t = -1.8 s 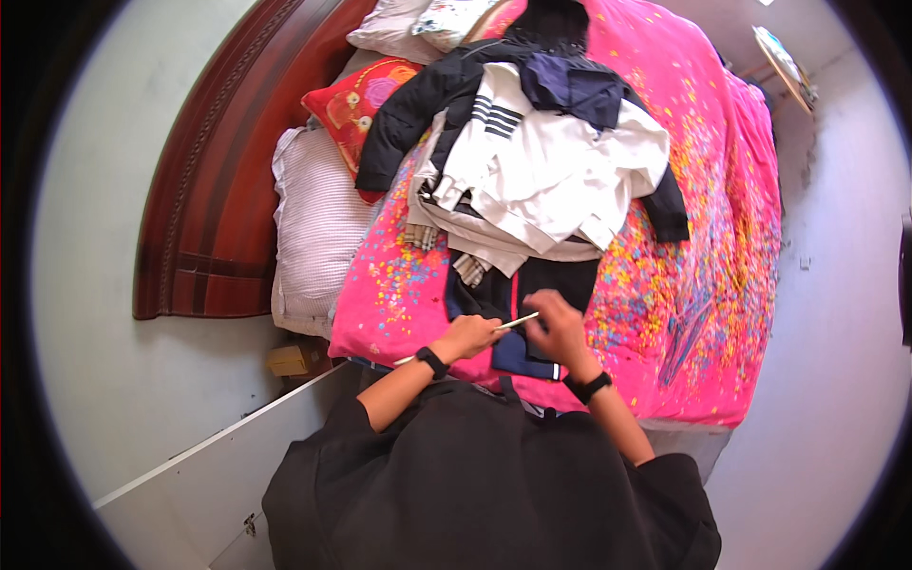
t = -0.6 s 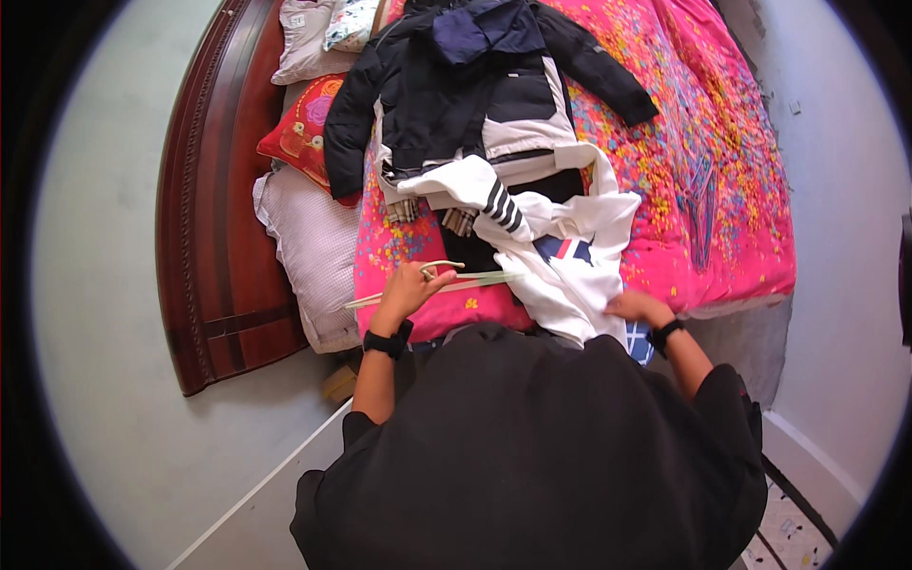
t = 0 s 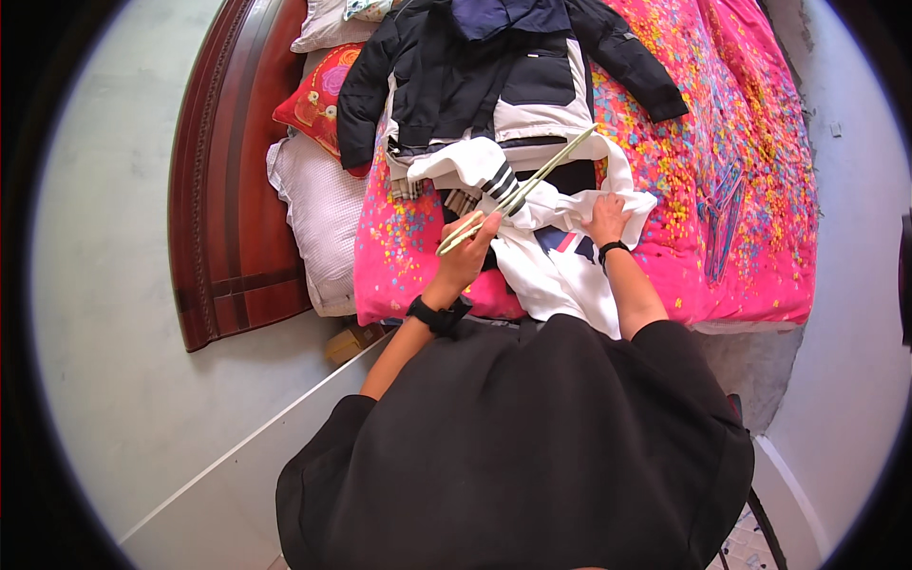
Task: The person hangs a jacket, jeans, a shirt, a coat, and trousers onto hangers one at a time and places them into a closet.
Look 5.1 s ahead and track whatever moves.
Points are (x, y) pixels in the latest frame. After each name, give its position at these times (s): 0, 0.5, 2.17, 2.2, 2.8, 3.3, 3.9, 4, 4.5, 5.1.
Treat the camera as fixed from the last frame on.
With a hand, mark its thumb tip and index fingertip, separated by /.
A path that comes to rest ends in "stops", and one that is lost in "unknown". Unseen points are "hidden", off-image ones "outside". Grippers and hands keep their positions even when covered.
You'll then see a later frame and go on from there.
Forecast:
white sweatshirt with striped sleeve: (559, 264) (564, 272) (558, 319) (554, 322) (532, 452) (438, 482) (363, 528) (376, 525) (397, 512) hidden
pale green hanger: (510, 201) (546, 207) (525, 271) (524, 269) (506, 440) (405, 494) hidden hidden hidden hidden
left hand: (503, 220)/(482, 237) (528, 219)/(516, 241) (536, 280)/(514, 265) (539, 281)/(515, 263) (468, 384)/(455, 350) (432, 505)/(442, 507) (368, 551)/(372, 552) (382, 556)/(386, 558) (427, 487)/(443, 479) (531, 268)/(531, 256)
right hand: (592, 219)/(601, 202) (596, 196)/(604, 197) (601, 295)/(625, 256) (592, 306)/(619, 259) (514, 478)/(524, 490) (399, 465)/(393, 459) (371, 557)/(367, 555) (380, 559)/(376, 557) (374, 556)/(371, 556) (605, 351)/(598, 350)

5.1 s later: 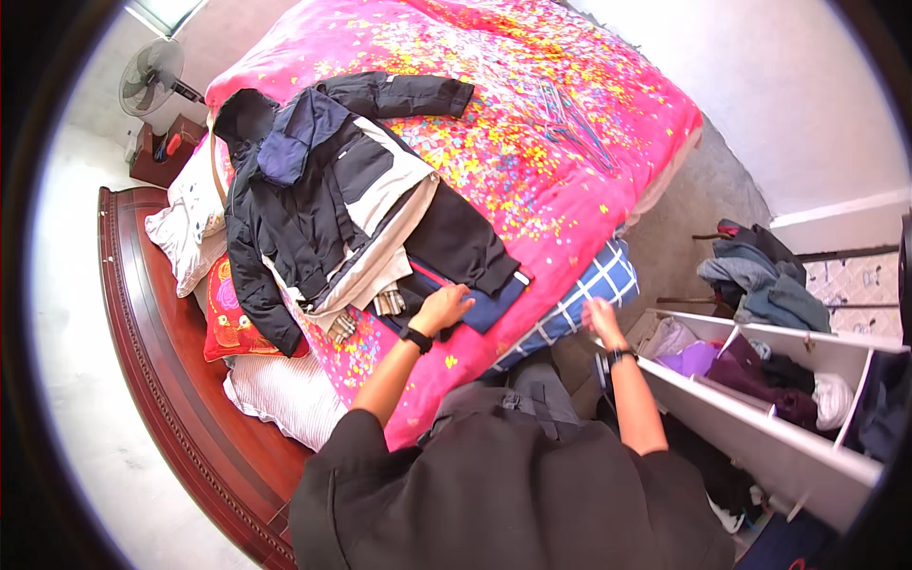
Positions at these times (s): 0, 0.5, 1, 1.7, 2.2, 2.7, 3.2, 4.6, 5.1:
salmon pink hanger: hidden hidden (558, 169) (500, 241) (466, 260) (484, 243) (466, 232) (403, 280) (389, 293)
pink wire hanger: hidden (576, 128) (563, 178) (485, 221) (453, 274) (450, 279) (450, 264) (556, 113) hidden
left hand: (472, 298)/(465, 290) (496, 309)/(493, 307) (497, 298)/(492, 296) (502, 276)/(489, 239) (455, 269)/(465, 288) (465, 271)/(477, 284) (458, 252)/(473, 260) (391, 291)/(401, 306) (382, 308)/(394, 320)
right hand: (588, 295)/(583, 301) (539, 145)/(551, 129) (540, 196)/(547, 206) (507, 275)/(523, 273) (486, 268)/(494, 272) (480, 259)/(461, 237) (463, 280)/(440, 267) (555, 122)/(555, 118) (400, 148)/(394, 145)

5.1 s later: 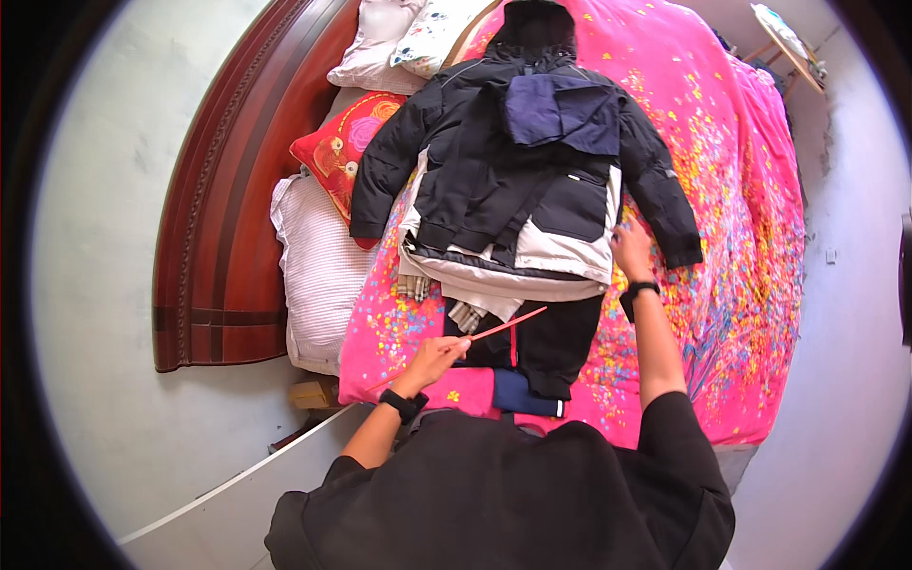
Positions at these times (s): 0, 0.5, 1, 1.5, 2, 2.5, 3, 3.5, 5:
navy blue garment: (561, 114) (558, 109) (566, 214) (569, 322) (564, 318) (562, 325) (563, 356) (550, 430) (512, 402)
salmon pink hanger: (482, 335) (452, 329) (440, 319) (456, 338) (407, 382) (414, 367) (394, 376) (535, 471) (474, 462)
left hand: (464, 340)/(460, 353) (439, 335)/(436, 348) (431, 328)/(433, 334) (437, 347)/(434, 352) (395, 397)/(398, 402) (397, 378)/(400, 385) (379, 388)/(386, 395) (505, 474)/(484, 469) (505, 484)/(486, 470)
right hand: (616, 235)/(615, 226) (563, 144)/(562, 145) (570, 329)/(567, 329) (579, 393)/(578, 389) (565, 253)/(577, 241) (539, 320)/(562, 271) (586, 310)/(594, 284) (577, 422)/(622, 402) (551, 396)/(537, 368)

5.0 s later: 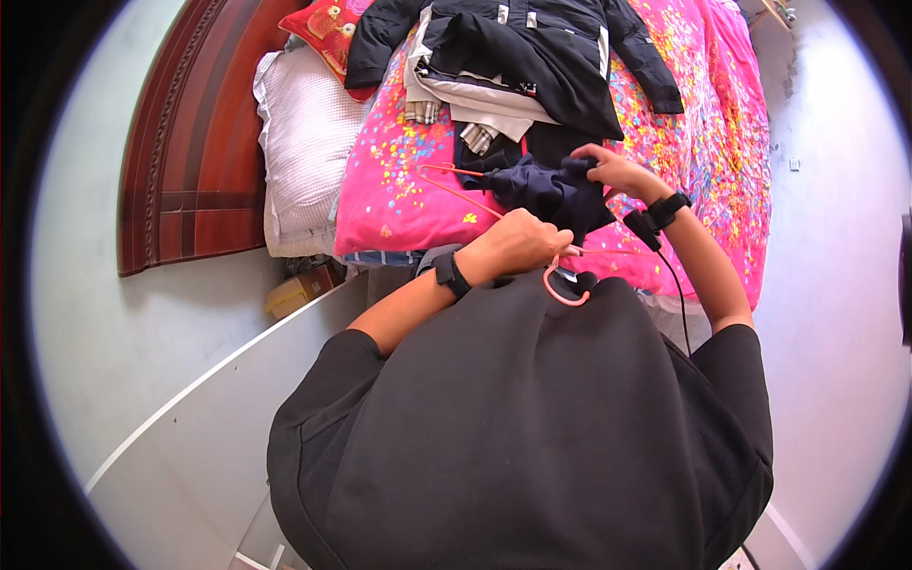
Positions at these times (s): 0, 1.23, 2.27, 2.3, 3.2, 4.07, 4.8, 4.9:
navy blue garment: (549, 192) (572, 174) (361, 491) (356, 495) (348, 512) hidden hidden hidden
salmon pink hanger: (534, 235) (540, 188) (357, 499) (354, 503) (359, 521) hidden hidden hidden
black trousers with white logo: (520, 68) (520, 68) (520, 68) (520, 68) (520, 68) (520, 68) (567, 125) (566, 162)
left hand: (574, 255)/(548, 244) (511, 163)/(514, 140) (388, 485)/(389, 481) (380, 492)/(380, 487) (345, 505)/(364, 516) (521, 220)/(521, 202) (557, 175)/(556, 170) (564, 238)/(562, 232)
right hand: (590, 175)/(570, 154) (585, 222)/(600, 243) (338, 506)/(331, 506) (336, 514)/(330, 515) (360, 540)/(359, 548) (583, 266)/(593, 255) (661, 210)/(667, 210) (668, 217)/(674, 219)

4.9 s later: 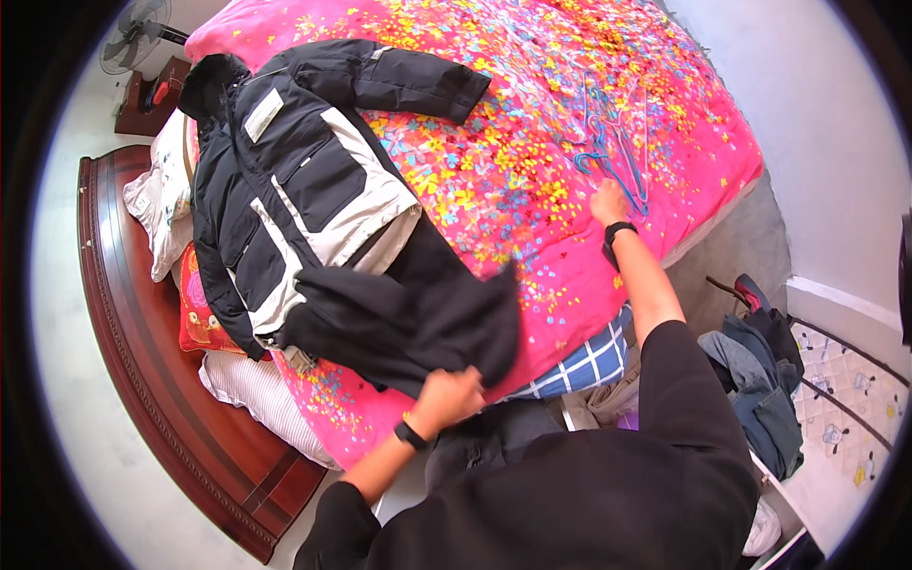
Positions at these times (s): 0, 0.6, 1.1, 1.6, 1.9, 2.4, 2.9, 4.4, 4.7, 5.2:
pink wire hanger: (641, 140) (633, 138) (690, 148) (703, 113) (627, 166) (428, 324) (329, 471) hidden hidden hidden
black trousers with white logo: (413, 325) (450, 330) (420, 353) (365, 449) (351, 429) (344, 422) (344, 422) (330, 433) (330, 511) (306, 543)
blue hanger: (610, 157) (610, 157) (610, 157) (610, 157) (525, 236) (506, 217) (488, 199) (298, 394) (274, 302) (215, 324)
left hand: (478, 384)/(471, 383) (398, 336)/(356, 315) (403, 378)/(378, 363) (317, 414)/(303, 409) (275, 384)/(240, 381) (402, 392)/(388, 369) (500, 335)/(471, 306) (321, 475)/(333, 481) (332, 429)/(310, 441) (247, 461)/(234, 447)
right hand: (596, 189)/(606, 180) (625, 161)/(646, 157) (681, 160)/(677, 161) (697, 164)/(685, 189) (662, 209)/(635, 231) (558, 290)/(561, 305) (501, 411)/(506, 388) (358, 356)/(356, 338) (305, 415)/(316, 405) (300, 417)/(299, 402)

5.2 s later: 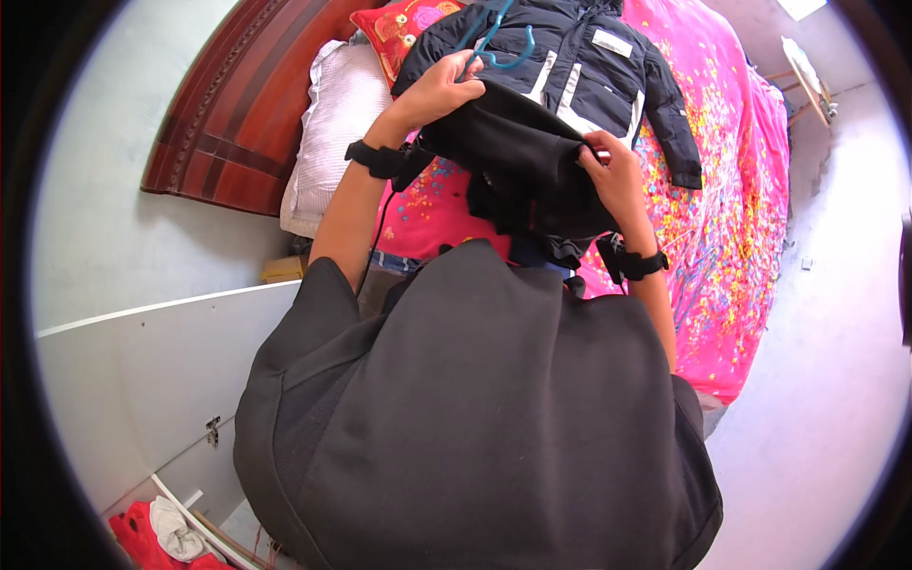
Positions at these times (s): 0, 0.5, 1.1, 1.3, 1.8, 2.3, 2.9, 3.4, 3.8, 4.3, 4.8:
black trousers with white logo: (520, 160) (532, 194) (525, 183) (529, 180) (540, 180) (582, 190) (578, 198) (651, 229) (588, 404) (426, 546) (314, 492)
blue hanger: (484, 43) (498, 108) (450, 110) (472, 75) (684, 103) (603, 154) (560, 174) (596, 195) (481, 246) (456, 444) (296, 428)
left hand: (486, 88)/(478, 73) (523, 139)/(507, 120) (473, 135)/(455, 123) (456, 92)/(444, 126) (652, 67)/(618, 88) (580, 129)/(548, 128) (550, 164)/(516, 168) (603, 197)/(619, 158) (501, 176)/(502, 116) (495, 453)/(510, 443) (338, 486)/(339, 483)
right hand: (586, 141)/(587, 138) (551, 138)/(551, 140) (594, 160)/(587, 164) (604, 148)/(598, 147) (617, 145)/(618, 132) (680, 189)/(677, 178) (667, 202)/(663, 193) (639, 258)/(655, 276) (520, 387)/(530, 408) (409, 491)/(405, 499) (278, 429)/(271, 423)

